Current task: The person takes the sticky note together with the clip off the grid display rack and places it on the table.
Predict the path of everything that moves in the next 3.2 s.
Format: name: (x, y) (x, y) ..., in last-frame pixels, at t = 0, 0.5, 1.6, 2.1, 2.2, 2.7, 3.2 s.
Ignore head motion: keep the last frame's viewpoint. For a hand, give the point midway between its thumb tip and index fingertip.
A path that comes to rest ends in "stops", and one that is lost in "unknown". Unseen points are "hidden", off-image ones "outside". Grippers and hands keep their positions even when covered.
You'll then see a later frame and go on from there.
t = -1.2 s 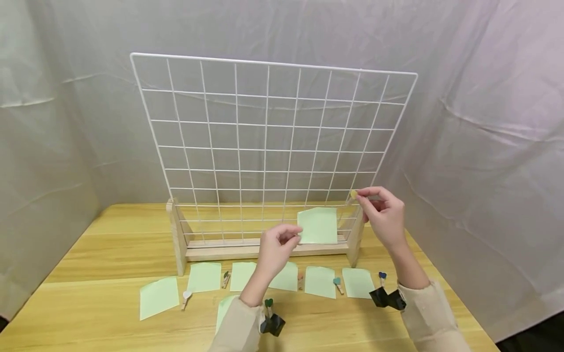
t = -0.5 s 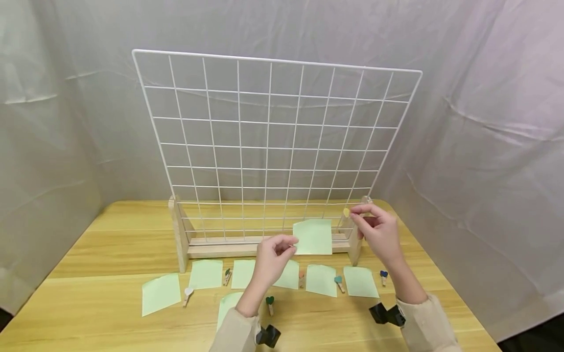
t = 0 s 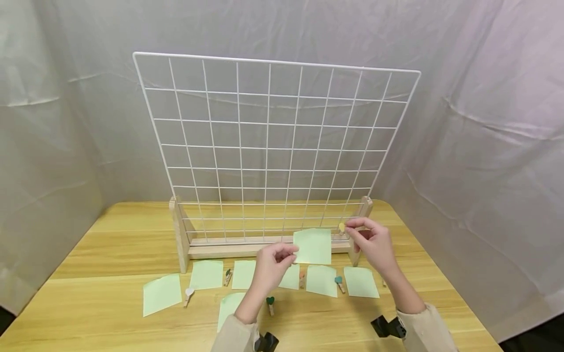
light green sticky note: (313, 246) (310, 256) (306, 289) (303, 301) (303, 303) (303, 310) (306, 316)
wooden clip with yellow heart: (342, 229) (335, 246) (330, 280) (330, 299) (330, 301) (328, 309) (329, 311)
left hand: (298, 253) (297, 264) (293, 294) (292, 305) (292, 307) (291, 314) (294, 319)
right hand: (347, 229) (340, 242) (333, 277) (334, 293) (334, 295) (332, 302) (332, 305)

